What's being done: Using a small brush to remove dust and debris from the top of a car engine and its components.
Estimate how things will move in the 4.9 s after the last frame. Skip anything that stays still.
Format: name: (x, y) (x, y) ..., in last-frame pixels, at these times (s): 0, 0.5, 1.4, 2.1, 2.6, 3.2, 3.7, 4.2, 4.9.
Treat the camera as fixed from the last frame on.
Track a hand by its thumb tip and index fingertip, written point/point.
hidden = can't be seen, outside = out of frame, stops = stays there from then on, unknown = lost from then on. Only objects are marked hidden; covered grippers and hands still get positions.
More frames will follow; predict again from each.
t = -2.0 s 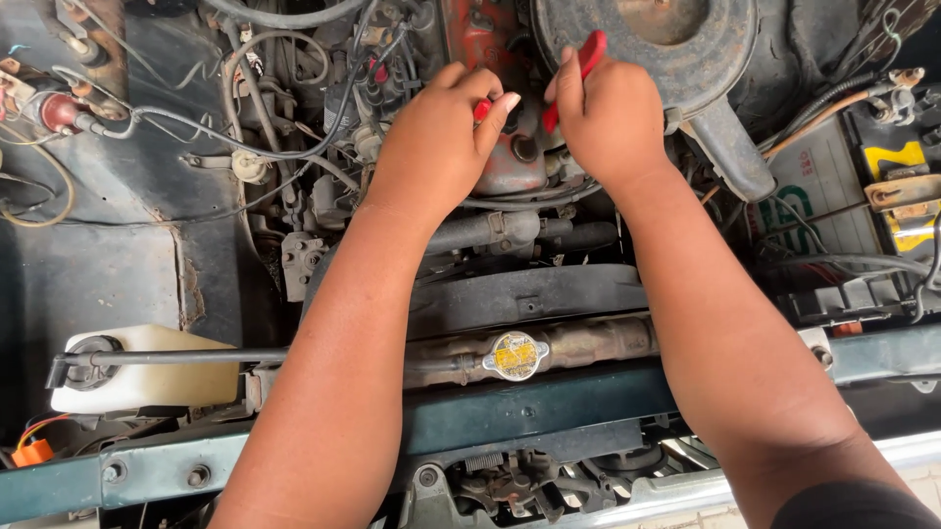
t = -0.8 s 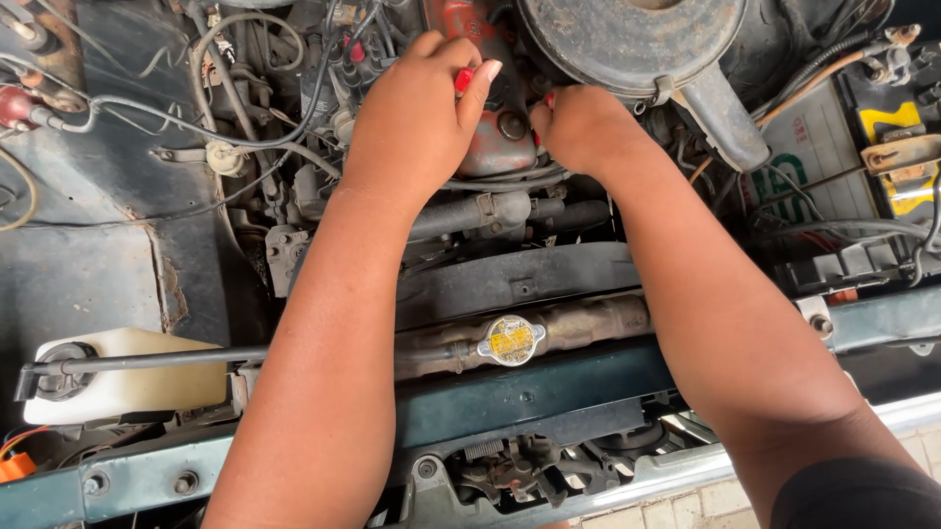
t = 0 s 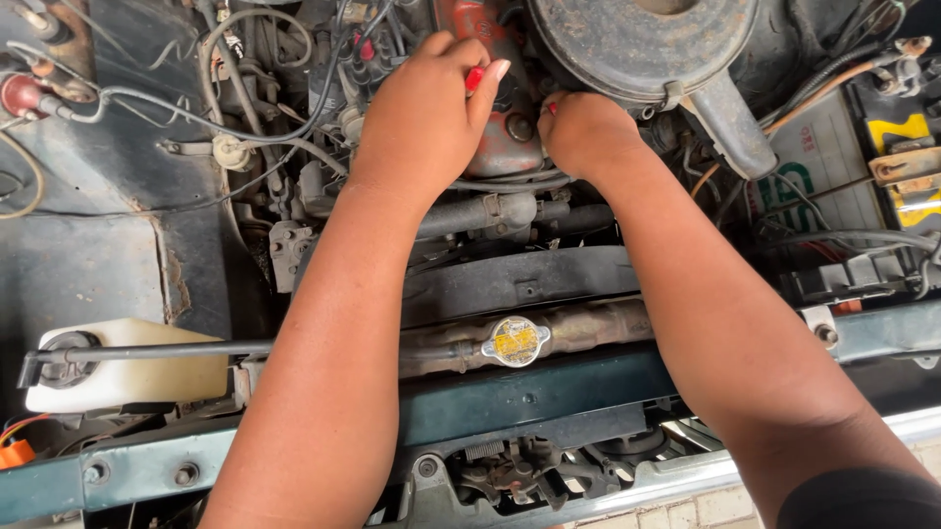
red-handled paintbrush with dark bristles: (553, 112) (559, 109) (556, 107) (557, 132) (561, 103) (559, 111) (553, 118) (554, 120) (562, 128)
red-handled brush with pale bristles: (472, 78) (474, 72) (473, 72) (470, 67) (464, 67) (438, 46) stops
left hand: (500, 66)/(478, 88) (498, 60)/(477, 80) (496, 58)/(474, 78) (495, 56)/(476, 75) (488, 54)/(470, 79) (458, 27)/(440, 60) stops
right hand: (547, 113)/(556, 119) (556, 112)/(573, 130) (551, 109)/(557, 150) (562, 101)/(553, 136) (557, 105)/(559, 138) (551, 114)/(567, 132) (551, 125)/(561, 139) (553, 120)/(568, 139) (568, 108)/(565, 151)

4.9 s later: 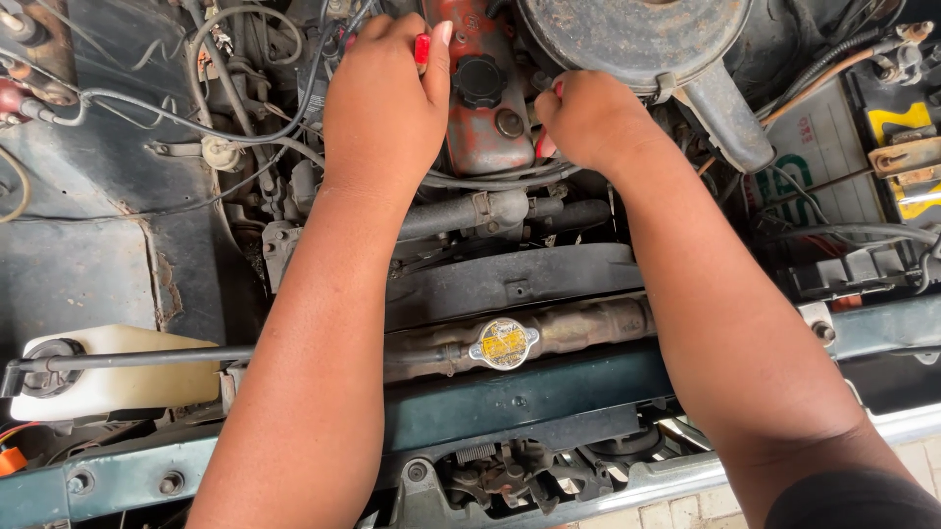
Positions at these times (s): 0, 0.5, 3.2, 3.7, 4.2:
red-handled paintbrush with dark bristles: (550, 125) (539, 106) hidden (752, 292) (722, 281)
red-handled brush with pale bristles: (419, 49) (422, 49) (418, 46) (454, 78) (578, 327)
left hand: (441, 28)/(422, 64) (441, 28)/(425, 64) (439, 26)/(430, 37) (493, 48)/(479, 66) (601, 295)/(597, 285)
right hand: (555, 105)/(553, 148) (534, 105)/(530, 94) unknown

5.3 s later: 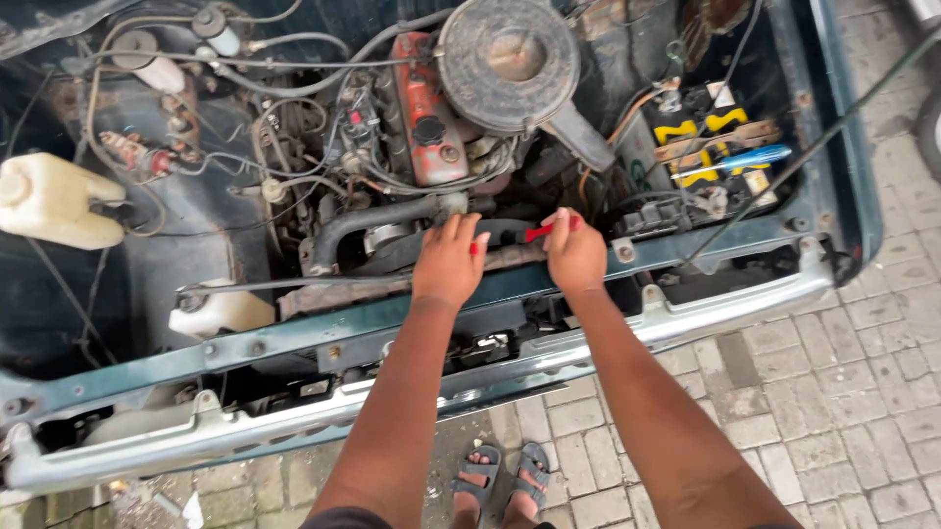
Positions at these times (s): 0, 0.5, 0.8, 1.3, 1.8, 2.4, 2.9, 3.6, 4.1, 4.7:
red-handled paintbrush with dark bristles: (541, 231) (547, 219) (545, 212) (554, 219) (599, 155) (627, 125) (597, 109) (554, 78) (594, 81) (601, 137)
right hand: (567, 211)/(550, 224) (552, 209)/(553, 220) (544, 210)/(549, 216) (570, 208)/(559, 222) (615, 139)/(606, 153) (632, 117)/(623, 121) (612, 104)/(604, 114) (570, 71)/(560, 81) (606, 82)/(580, 92) (622, 125)/(601, 137)

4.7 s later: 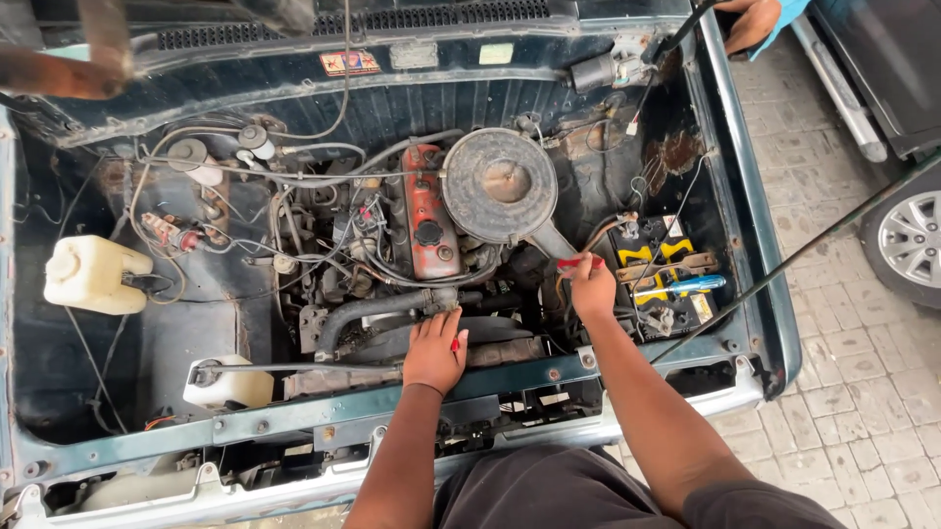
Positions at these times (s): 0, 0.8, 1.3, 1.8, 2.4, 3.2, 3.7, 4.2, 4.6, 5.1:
red-handled paintbrush with dark bristles: (573, 263) (593, 262) (575, 259) (573, 262) (579, 280) (557, 256) (582, 272) (589, 267) (573, 221) (582, 230)
right hand: (590, 257)/(574, 262) (605, 263)/(583, 274) (565, 265)/(572, 268) (567, 265)/(563, 256) (572, 283)/(578, 279) (557, 260)/(548, 249) (577, 274)/(573, 266) (582, 269)/(591, 267) (580, 219)/(573, 218) (582, 229)/(588, 237)

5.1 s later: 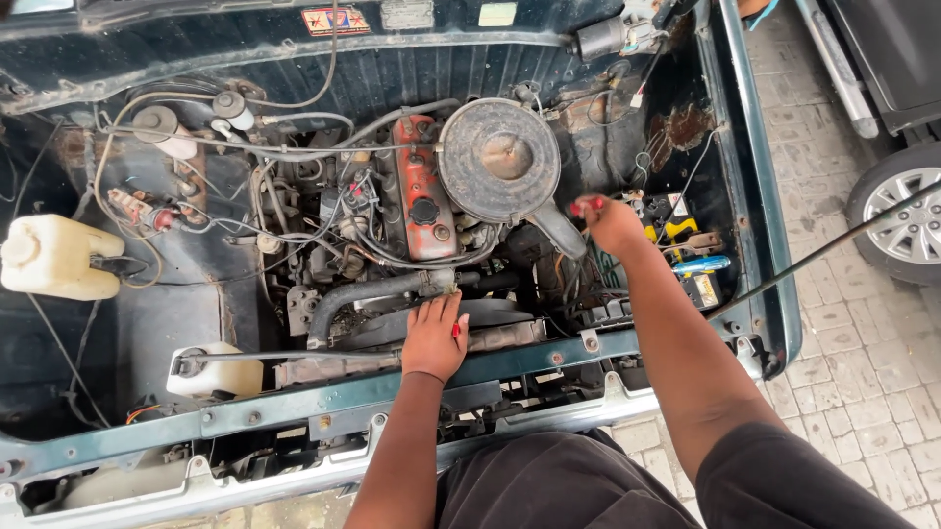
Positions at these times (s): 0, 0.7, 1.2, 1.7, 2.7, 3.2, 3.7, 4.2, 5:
red-handled paintbrush with dark bristles: (585, 207) (597, 218) (597, 237) (608, 233) (570, 276) (541, 290) (525, 283) (514, 263) hidden
right hand: (586, 206)/(590, 214) (595, 217)/(609, 233) (605, 230)/(609, 254) (601, 236)/(608, 250) (572, 271)/(569, 297) (538, 282)/(546, 296) (531, 281)/(542, 293) (519, 255)/(518, 265) (506, 263)/(518, 265)

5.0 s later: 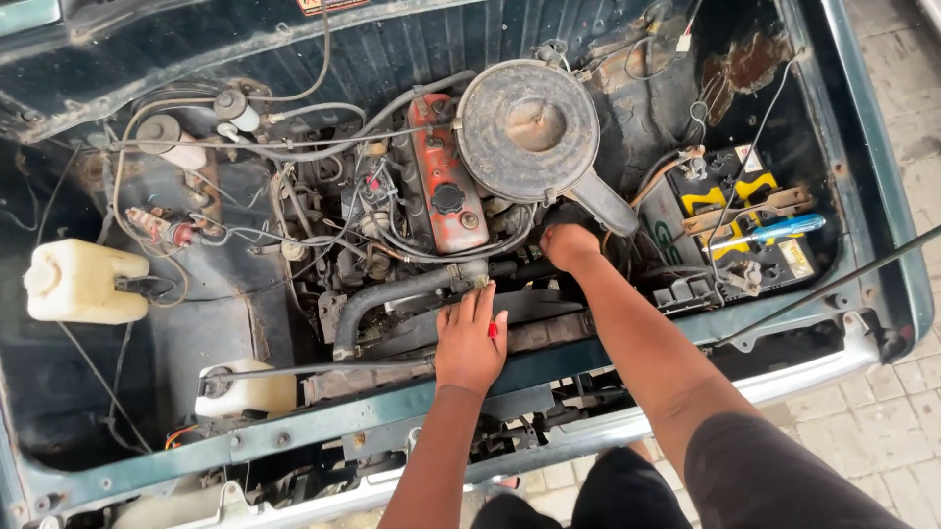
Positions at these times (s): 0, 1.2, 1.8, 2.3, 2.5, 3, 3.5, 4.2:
red-handled brush with pale bristles: (491, 329) (461, 201) (451, 195) (455, 193) (454, 196) stops
left hand: (503, 314)/(493, 285) (489, 201)/(473, 211) (479, 184)/(465, 205) (484, 187)/(468, 207) stops
right hand: (545, 249)/(558, 251) (548, 230)/(568, 233) (558, 220)/(559, 215) (548, 226)/(550, 230) (553, 225)/(554, 229) (547, 238)/(550, 246) (568, 229)/(571, 240) (565, 228)/(570, 243)

